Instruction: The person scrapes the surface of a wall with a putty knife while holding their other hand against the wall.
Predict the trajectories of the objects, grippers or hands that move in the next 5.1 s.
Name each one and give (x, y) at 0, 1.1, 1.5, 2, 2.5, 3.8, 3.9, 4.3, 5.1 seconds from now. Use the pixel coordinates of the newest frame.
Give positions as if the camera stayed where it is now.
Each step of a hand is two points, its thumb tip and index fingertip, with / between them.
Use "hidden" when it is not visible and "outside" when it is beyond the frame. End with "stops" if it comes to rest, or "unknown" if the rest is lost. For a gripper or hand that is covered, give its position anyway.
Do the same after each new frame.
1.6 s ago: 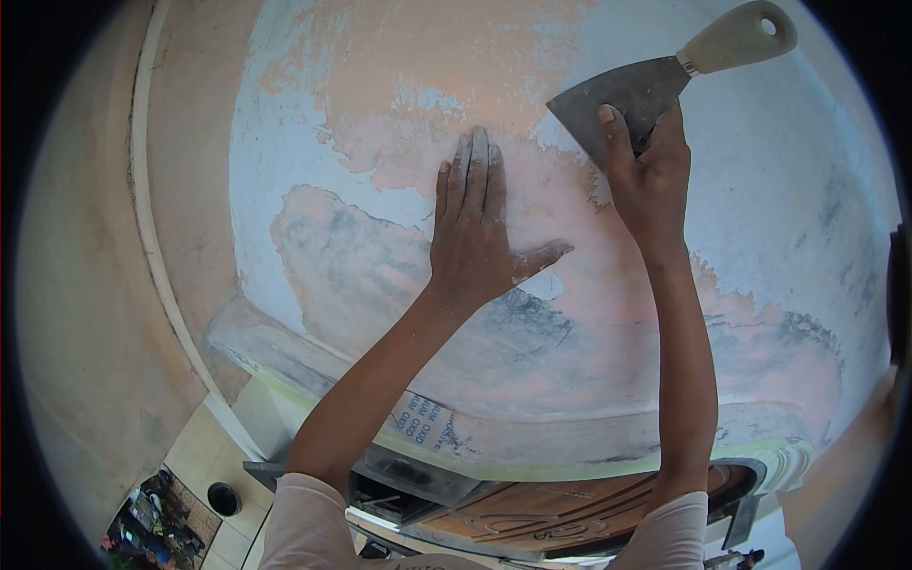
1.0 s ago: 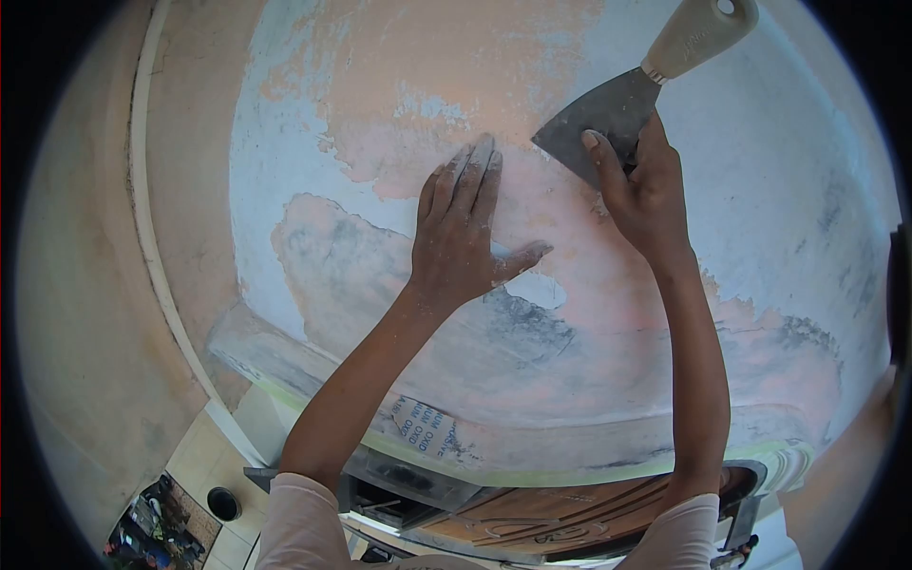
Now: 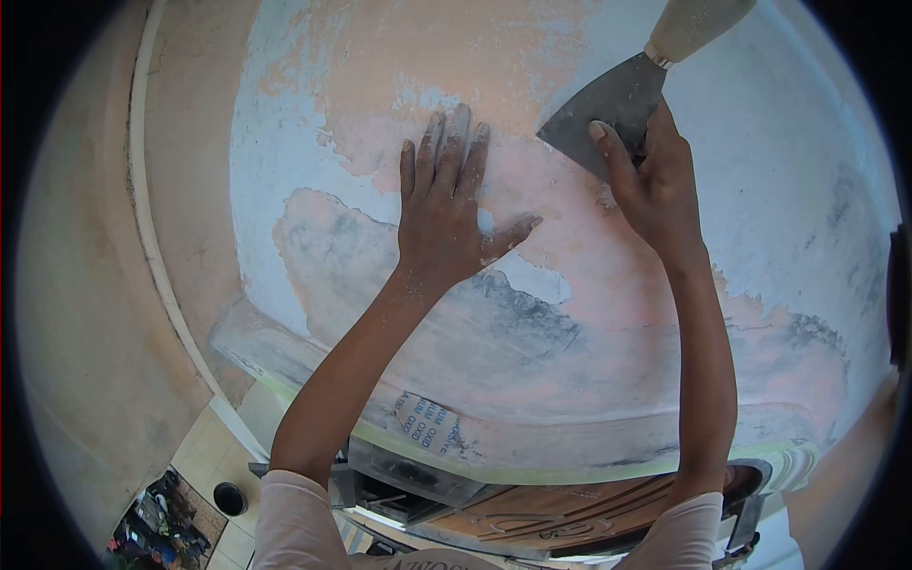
putty knife with cream handle: (643, 73) (708, 39) (619, 47) (623, 59) (638, 51) (653, 66) (614, 69) (633, 59) (589, 66)
right hand: (600, 120)/(622, 93) (644, 61)/(668, 42) (607, 89)/(625, 66) (600, 104)/(619, 78) (613, 90)/(633, 76) (592, 111)/(615, 86) (586, 115)/(608, 90) (580, 110)/(600, 87) (570, 111)/(590, 81)

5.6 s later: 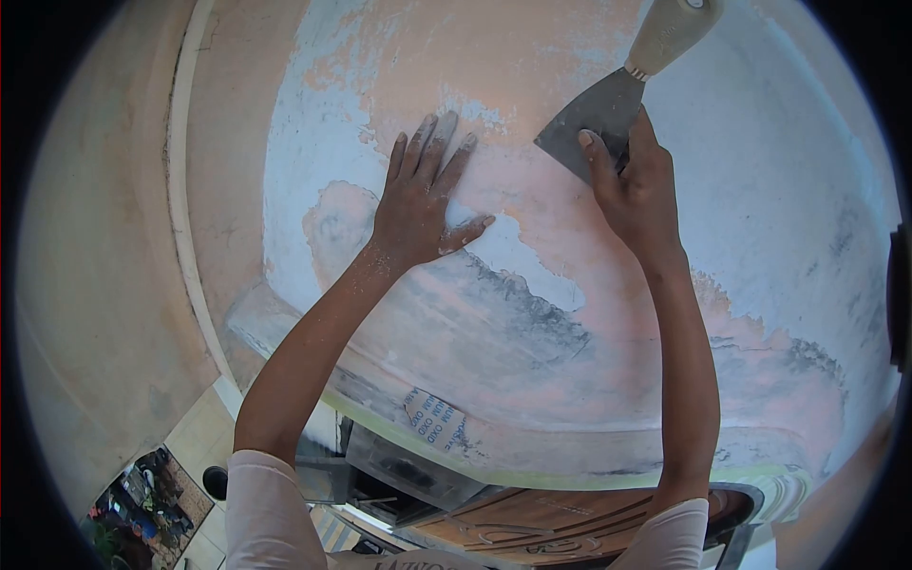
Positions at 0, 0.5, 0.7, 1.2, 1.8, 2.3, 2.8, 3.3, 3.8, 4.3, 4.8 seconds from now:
putty knife with cream handle: (624, 85) (628, 75) (606, 78) (608, 76) (549, 214) (411, 408) (399, 451) (432, 458) (592, 299) (592, 263) (588, 265)
left hand: (488, 215)/(471, 140) (486, 246)/(486, 167) (484, 247)/(484, 168) (483, 246)/(484, 168) (459, 230)/(453, 170) (421, 447)/(418, 423) (400, 474)/(399, 456) (399, 444)/(426, 423) (526, 292)/(558, 235) (560, 252)/(593, 202) (569, 244)/(593, 187)
right hand: (599, 124)/(620, 103) (596, 117)/(616, 97) (586, 119)/(606, 102) (594, 114)/(614, 96) (514, 269)/(527, 240) (421, 457)/(418, 425) (410, 490)/(414, 452) (475, 476)/(463, 438) (575, 354)/(596, 304) (577, 314)/(600, 269) (572, 309)/(598, 258)

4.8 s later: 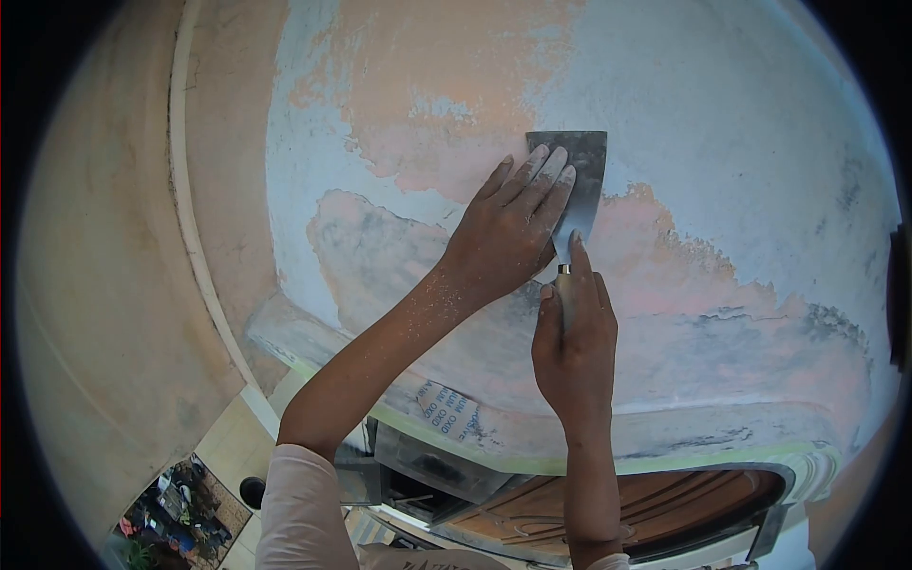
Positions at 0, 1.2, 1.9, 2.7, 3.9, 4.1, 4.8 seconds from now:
putty knife with cream handle: (569, 242) (564, 216) (576, 223) (569, 183) (595, 181) (595, 165) (608, 182)
left hand: (551, 223)/(565, 163) (547, 211)/(560, 145) (559, 223)/(561, 150) (564, 192)/(557, 122) (591, 171)/(584, 103) (586, 160)/(587, 94) (596, 157)/(595, 91)
right hand: (554, 288)/(575, 234) (546, 273)/(569, 216) (559, 288)/(577, 230) (560, 259)/(576, 198) (584, 236)/(598, 181) (585, 222)/(598, 170) (600, 230)/(615, 170)

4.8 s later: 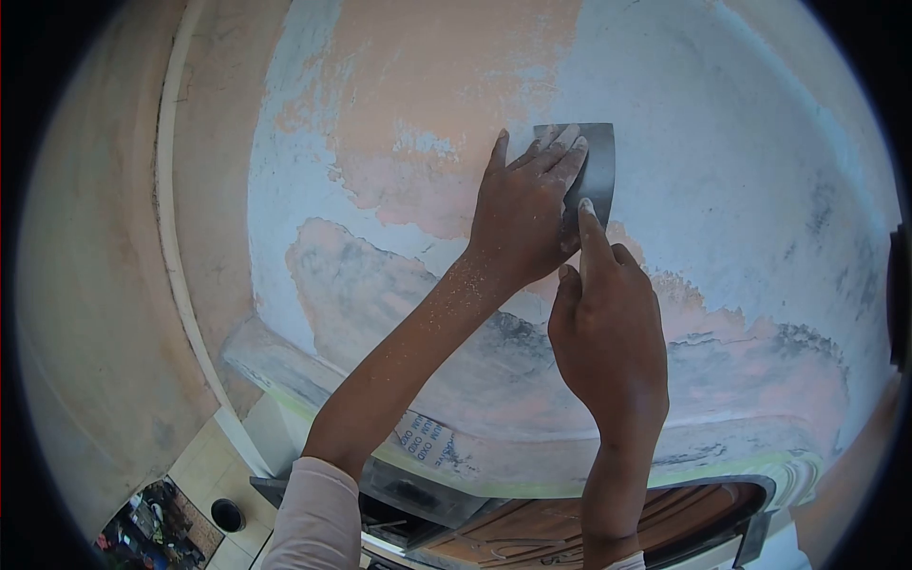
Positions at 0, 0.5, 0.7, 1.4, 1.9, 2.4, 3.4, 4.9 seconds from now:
putty knife with cream handle: (583, 222) (588, 191) (584, 184) (591, 185) (596, 157) (593, 154) (599, 120) (529, 262)
left hand: (572, 197)/(575, 133) (581, 185)/(578, 121) (580, 178)/(577, 115) (584, 167)/(584, 106) (592, 151)/(588, 90) (577, 137)/(588, 77) (588, 112)/(589, 57) (513, 239)/(528, 179)
right hand: (574, 270)/(591, 212) (582, 245)/(595, 193) (581, 242)/(594, 191) (582, 232)/(599, 180) (594, 211)/(603, 160) (591, 198)/(603, 147) (593, 169)/(601, 116) (518, 291)/(527, 244)

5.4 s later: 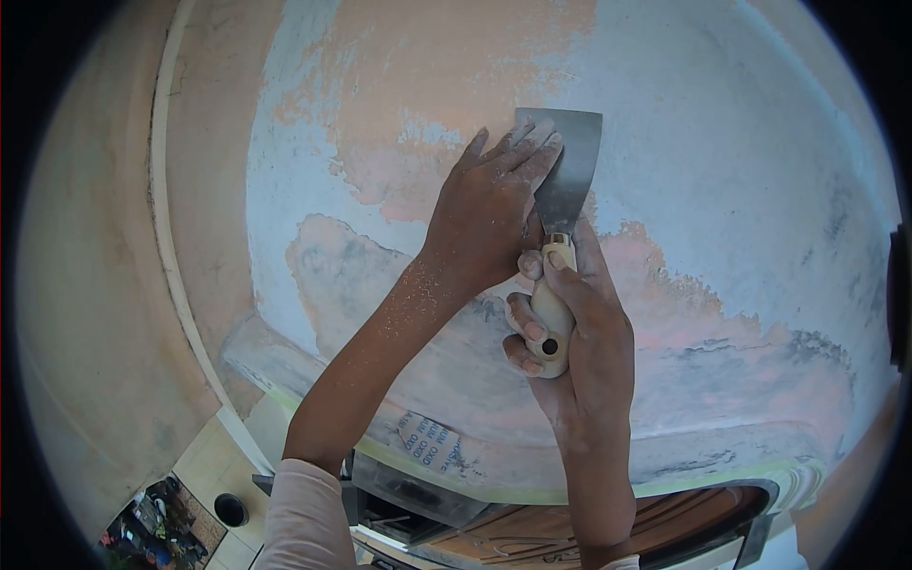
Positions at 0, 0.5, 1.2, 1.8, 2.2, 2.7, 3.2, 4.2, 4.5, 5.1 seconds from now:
putty knife with cream handle: (560, 221) (553, 170) (555, 136) (562, 166) (570, 179) (574, 166) (576, 190) (575, 161) (577, 167) (571, 169)
left hand: (527, 208)/(546, 149) (521, 169)/(550, 107) (519, 151)/(551, 80) (522, 169)/(562, 98) (527, 170)/(569, 105) (546, 167)/(567, 100) (544, 171)/(566, 107) (547, 164)/(566, 98) (546, 166)/(566, 105) (538, 170)/(559, 105)
right hand: (552, 257)/(548, 215) (543, 215)/(538, 169) (550, 178)/(540, 147) (555, 207)/(545, 174) (560, 216)/(552, 180) (569, 204)/(558, 172) (576, 212)/(561, 174) (578, 203)/(564, 169) (579, 210)/(566, 170) (571, 217)/(558, 181)

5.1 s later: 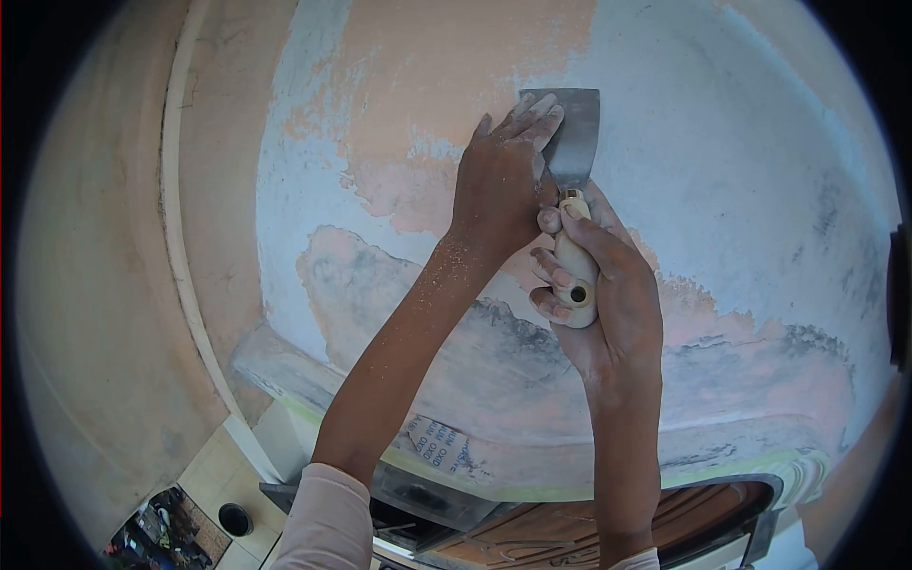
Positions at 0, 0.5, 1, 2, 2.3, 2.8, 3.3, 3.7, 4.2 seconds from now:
putty knife with cream handle: (570, 182) (575, 235) (575, 238) (590, 244) (588, 262) (581, 240) (586, 241) (581, 233) (577, 253)
left hand: (539, 183)/(557, 122) (544, 213)/(564, 155) (542, 215)/(566, 156) (558, 211)/(577, 153) (571, 243)/(587, 195) (549, 208)/(574, 161) (560, 217)/(580, 164) (552, 204)/(578, 151) (545, 217)/(574, 166)
right hand: (571, 227)/(558, 193) (573, 267)/(561, 236) (573, 268)/(560, 234) (587, 274)/(574, 237) (586, 293)/(575, 250) (573, 257)/(565, 219) (580, 268)/(574, 227) (578, 257)/(571, 218) (570, 274)/(562, 236)

